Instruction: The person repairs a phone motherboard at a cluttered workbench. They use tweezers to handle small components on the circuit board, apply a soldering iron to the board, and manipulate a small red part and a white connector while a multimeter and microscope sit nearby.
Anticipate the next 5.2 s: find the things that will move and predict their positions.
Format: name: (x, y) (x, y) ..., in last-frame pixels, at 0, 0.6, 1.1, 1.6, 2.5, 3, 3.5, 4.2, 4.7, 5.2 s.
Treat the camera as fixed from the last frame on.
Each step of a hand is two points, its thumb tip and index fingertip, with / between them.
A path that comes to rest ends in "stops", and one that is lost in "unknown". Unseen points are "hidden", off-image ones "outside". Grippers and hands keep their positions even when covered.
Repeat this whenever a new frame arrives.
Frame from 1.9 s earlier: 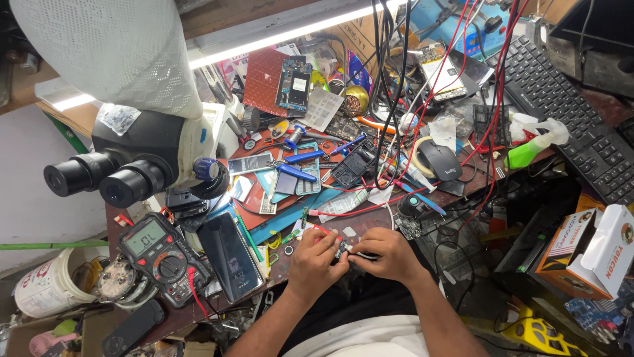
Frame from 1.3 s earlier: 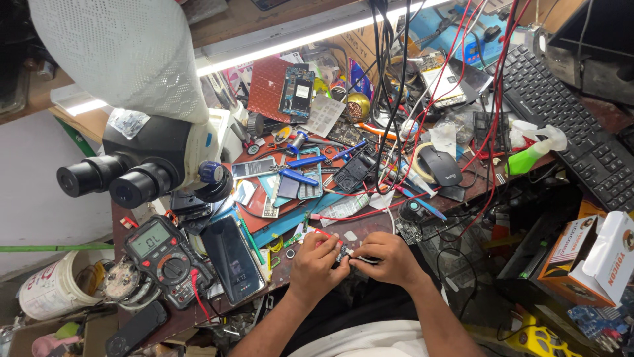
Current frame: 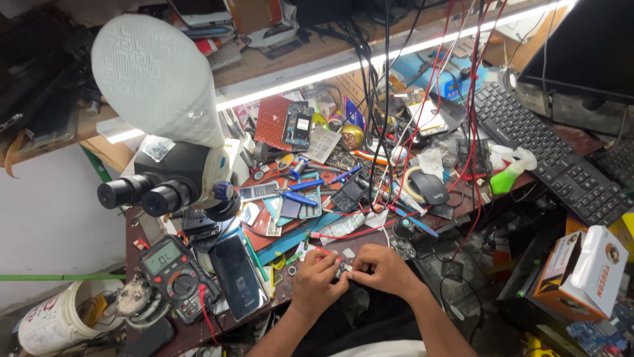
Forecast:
right hand: (351, 275)/(358, 271) (351, 276)/(357, 271) (352, 274)/(357, 269) (352, 274)/(356, 269) (351, 274)/(356, 269) (351, 273)/(355, 268) (354, 257)/(361, 264) (350, 271)/(364, 267) stops

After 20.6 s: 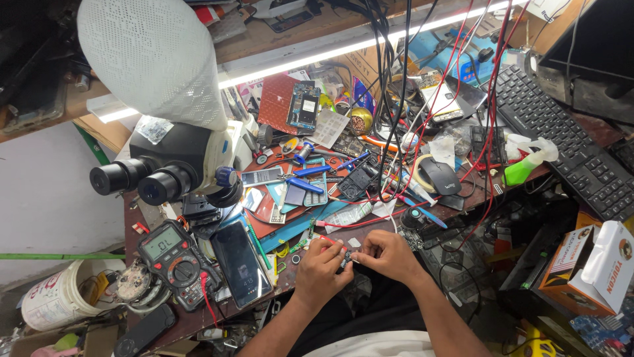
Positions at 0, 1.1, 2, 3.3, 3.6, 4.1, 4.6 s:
right hand: (353, 256)/(369, 255) (354, 257)/(370, 256) (353, 257)/(370, 256) (354, 257)/(370, 257) (351, 253)/(367, 253) (441, 312)/(457, 281) outside/(480, 356)

